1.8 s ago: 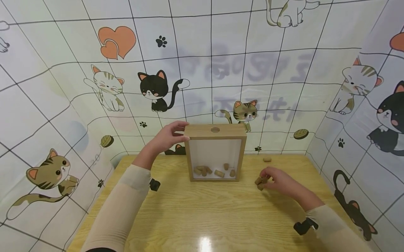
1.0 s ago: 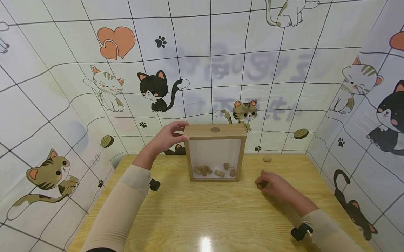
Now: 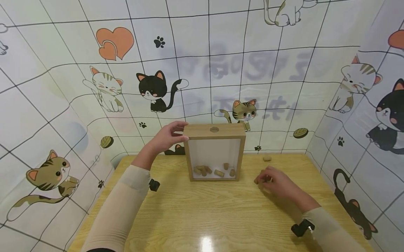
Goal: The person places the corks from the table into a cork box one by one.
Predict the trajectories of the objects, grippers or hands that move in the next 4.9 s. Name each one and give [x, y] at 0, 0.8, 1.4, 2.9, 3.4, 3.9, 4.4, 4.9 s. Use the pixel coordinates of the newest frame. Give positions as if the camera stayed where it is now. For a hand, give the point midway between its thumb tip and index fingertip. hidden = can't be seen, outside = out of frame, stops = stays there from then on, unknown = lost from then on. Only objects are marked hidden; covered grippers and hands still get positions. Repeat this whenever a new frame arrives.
tan wine cork: [261, 181] [260, 163] [262, 142] [228, 123] [216, 124] [214, 126] hidden hidden
right hand: [263, 183] [262, 164] [264, 143] [232, 122] [220, 124] [217, 127] [218, 127] [230, 126]

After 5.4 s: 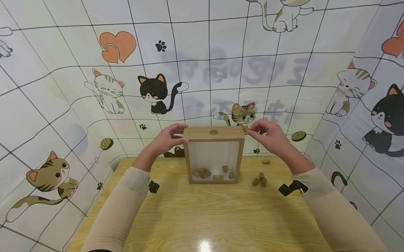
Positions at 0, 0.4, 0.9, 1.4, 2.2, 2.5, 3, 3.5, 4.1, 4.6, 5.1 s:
tan wine cork: [256, 182] [256, 182] [256, 182] [256, 182] [256, 182] [256, 182] [256, 179] [256, 171] [261, 155] [257, 149] [256, 140]
right hand: [251, 132] [263, 147] [263, 165] [262, 177] [258, 182] [258, 182] [258, 180] [258, 173] [263, 155] [263, 149] [261, 140]

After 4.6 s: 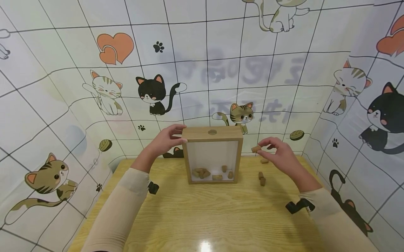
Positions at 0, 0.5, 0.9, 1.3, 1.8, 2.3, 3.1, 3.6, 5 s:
tan wine cork: [256, 148] [254, 140] [247, 133] [238, 127] [227, 125] [219, 125] [213, 128] [218, 170] [218, 170]
right hand: [261, 148] [259, 140] [251, 133] [243, 127] [230, 123] [223, 124] [215, 128] [216, 128] [258, 158]

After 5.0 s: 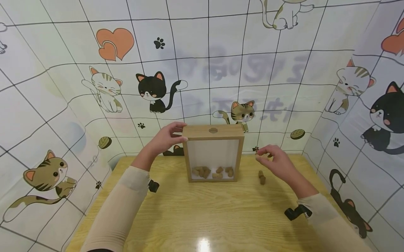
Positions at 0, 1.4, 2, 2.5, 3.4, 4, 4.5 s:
tan wine cork: [263, 181] [263, 179] [263, 180] [263, 181] [262, 180] [262, 175] [261, 169]
right hand: [259, 157] [265, 179] [265, 180] [265, 182] [262, 181] [261, 175] [261, 170]

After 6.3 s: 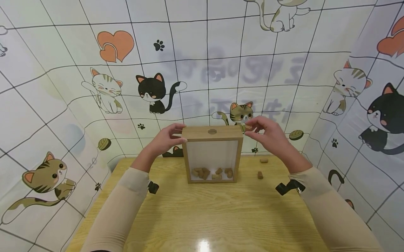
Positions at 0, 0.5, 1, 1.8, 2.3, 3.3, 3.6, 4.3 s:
tan wine cork: [247, 128] [233, 124] [220, 124] [212, 129] [213, 164] hidden hidden hidden
right hand: [248, 129] [232, 125] [219, 125] [213, 128] [213, 127] [253, 138] [260, 148] [265, 167]

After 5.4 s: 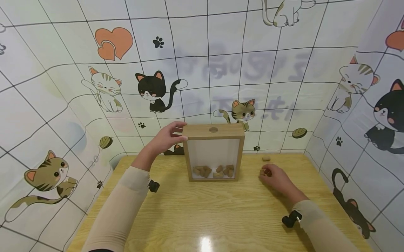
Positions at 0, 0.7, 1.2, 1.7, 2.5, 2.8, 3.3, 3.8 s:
tan wine cork: [262, 173] [262, 172] [263, 172] [264, 167] [261, 155] [260, 149] [260, 140] [258, 134]
right hand: [263, 173] [263, 174] [264, 173] [264, 168] [264, 156] [263, 150] [263, 141] [264, 136]

